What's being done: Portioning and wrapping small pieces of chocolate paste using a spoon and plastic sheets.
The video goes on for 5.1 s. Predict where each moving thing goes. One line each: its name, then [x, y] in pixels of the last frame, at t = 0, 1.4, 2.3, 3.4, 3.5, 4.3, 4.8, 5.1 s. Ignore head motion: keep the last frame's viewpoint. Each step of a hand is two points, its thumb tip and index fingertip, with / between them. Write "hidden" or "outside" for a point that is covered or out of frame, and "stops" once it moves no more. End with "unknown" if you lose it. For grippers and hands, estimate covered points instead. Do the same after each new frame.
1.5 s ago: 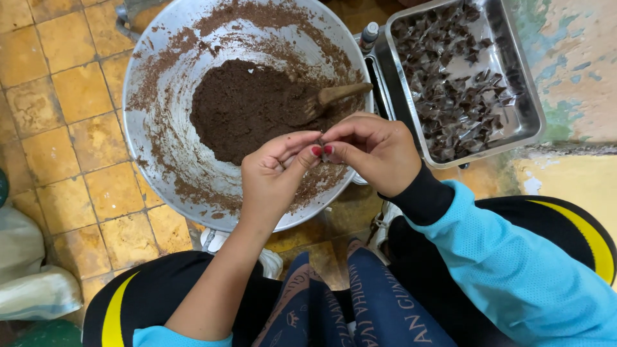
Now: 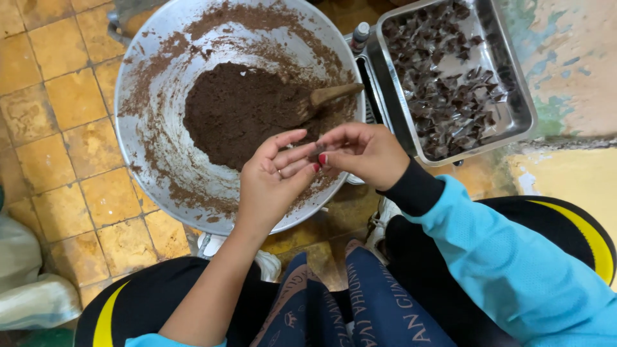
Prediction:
clear plastic sheet for chocolate portion: hidden hidden hidden [338, 193] [336, 191] [318, 195] stops
left hand: [315, 168]/[302, 130] [340, 201]/[342, 201] [330, 223]/[338, 211] [329, 200]/[330, 196] [325, 199]/[329, 193] [312, 189]/[320, 179] stops
right hand: [322, 158]/[322, 141] [357, 172]/[362, 149] [359, 172]/[358, 154] [348, 181]/[340, 177] [338, 192]/[337, 186] [381, 154]/[377, 151] [376, 155]/[373, 148] [369, 159]/[367, 156]

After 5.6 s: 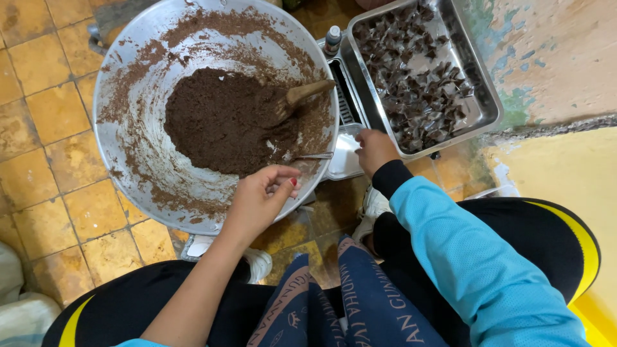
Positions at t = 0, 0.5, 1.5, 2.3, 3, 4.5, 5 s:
clear plastic sheet for chocolate portion: [295, 185] [243, 162] [205, 193] [193, 154] [212, 127] [216, 136] [234, 147]
small metal spoon: [308, 156] [297, 156] [269, 149] [255, 126] [188, 143] [266, 133] [280, 151]
left hand: [291, 183]/[300, 171] [230, 167]/[231, 155] [195, 210]/[206, 198] [180, 167]/[170, 139] [201, 145]/[205, 122] [202, 150]/[206, 129] [218, 159]/[226, 138]
right hand: [360, 151]/[358, 141] [315, 159]/[314, 155] [275, 144]/[273, 145] [278, 105]/[265, 99] [222, 166]/[206, 161] [276, 130]/[270, 131] [290, 140]/[293, 148]

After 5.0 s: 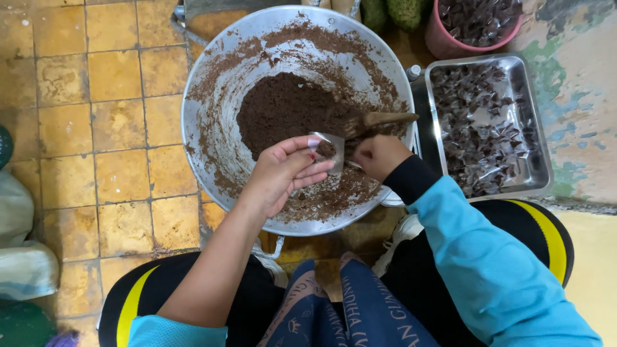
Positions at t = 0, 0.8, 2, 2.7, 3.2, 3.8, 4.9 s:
left hand: [311, 159]/[321, 142] [308, 159]/[320, 142] [316, 162]/[328, 145] [329, 158]/[327, 144] [329, 164]/[327, 147] [330, 171]/[323, 140] [317, 152]/[322, 145]
right hand: [361, 157]/[361, 164] [341, 150]/[336, 144] [329, 147]/[335, 145] [329, 146]/[335, 141] [328, 151]/[332, 140] [327, 155]/[330, 149] [337, 141]/[340, 140]

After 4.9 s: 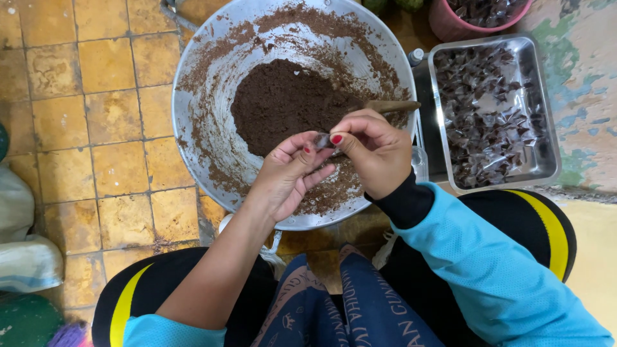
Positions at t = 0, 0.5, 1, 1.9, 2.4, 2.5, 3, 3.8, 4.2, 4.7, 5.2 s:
left hand: [311, 144]/[318, 136] [314, 147]/[320, 141] [314, 155]/[316, 144] [317, 151]/[318, 143] [317, 148]/[321, 138] [317, 147]/[323, 137] [313, 142]/[311, 133] [326, 149]/[320, 141] [318, 142]/[314, 135] stops
right hand: [332, 133]/[335, 132] [326, 140]/[328, 140] [322, 147]/[326, 148] [323, 146]/[326, 146] [329, 139]/[330, 139] [327, 139]/[329, 134] [329, 137]/[327, 124] [334, 138]/[343, 118] [326, 143]/[331, 125] [328, 144]/[338, 117] [331, 138]/[324, 123]

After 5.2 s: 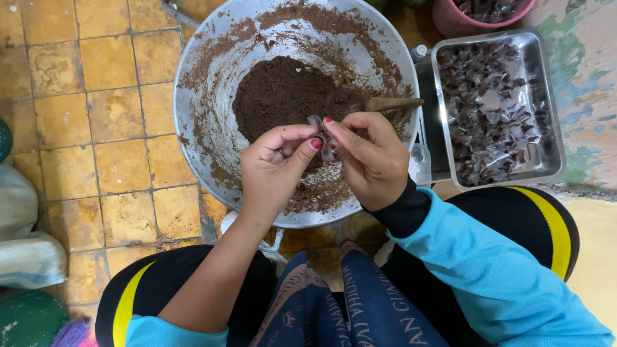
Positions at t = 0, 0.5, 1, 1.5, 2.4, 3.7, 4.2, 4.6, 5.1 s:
right hand: [334, 136]/[327, 121] [329, 136]/[330, 129] [329, 136]/[331, 134] [327, 139]/[329, 135] [326, 138]/[329, 132] [328, 136]/[339, 120] [332, 132]/[340, 118] [331, 135]/[338, 131] [331, 136]/[335, 124]

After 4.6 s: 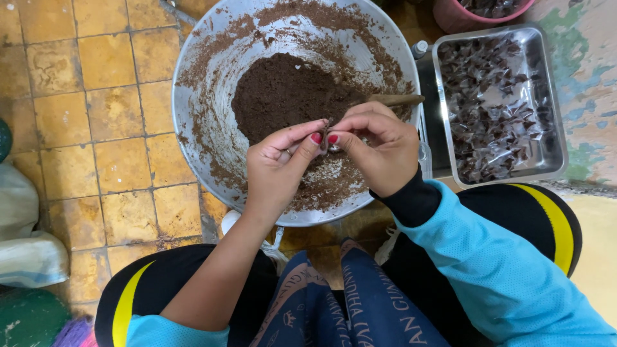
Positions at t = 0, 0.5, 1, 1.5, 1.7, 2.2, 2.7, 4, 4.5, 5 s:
clear plastic sheet for chocolate portion: [326, 135] [326, 136] [325, 143] [325, 146] [324, 144] [337, 158] [399, 155] hidden hidden hidden
small metal spoon: hidden hidden hidden hidden hidden hidden [380, 153] [380, 153] [380, 153] [360, 151]
clear plastic sheet: hidden hidden hidden hidden hidden hidden hidden [387, 172] [376, 183] [344, 145]
left hand: [317, 137]/[319, 123] [313, 138]/[315, 126] [312, 143]/[316, 130] [313, 151]/[316, 138] [310, 149]/[313, 136] [329, 165]/[325, 147] [374, 160]/[376, 148] [364, 194]/[378, 188] [363, 178]/[355, 198] [336, 150]/[346, 147]
right hand: [329, 132]/[337, 128] [330, 134]/[334, 121] [331, 142]/[327, 148] [326, 148]/[350, 128] [321, 150]/[340, 124] [340, 177]/[343, 138] [397, 169]/[398, 138] [390, 179]/[384, 175] [387, 181]/[383, 182] [370, 163]/[372, 156]

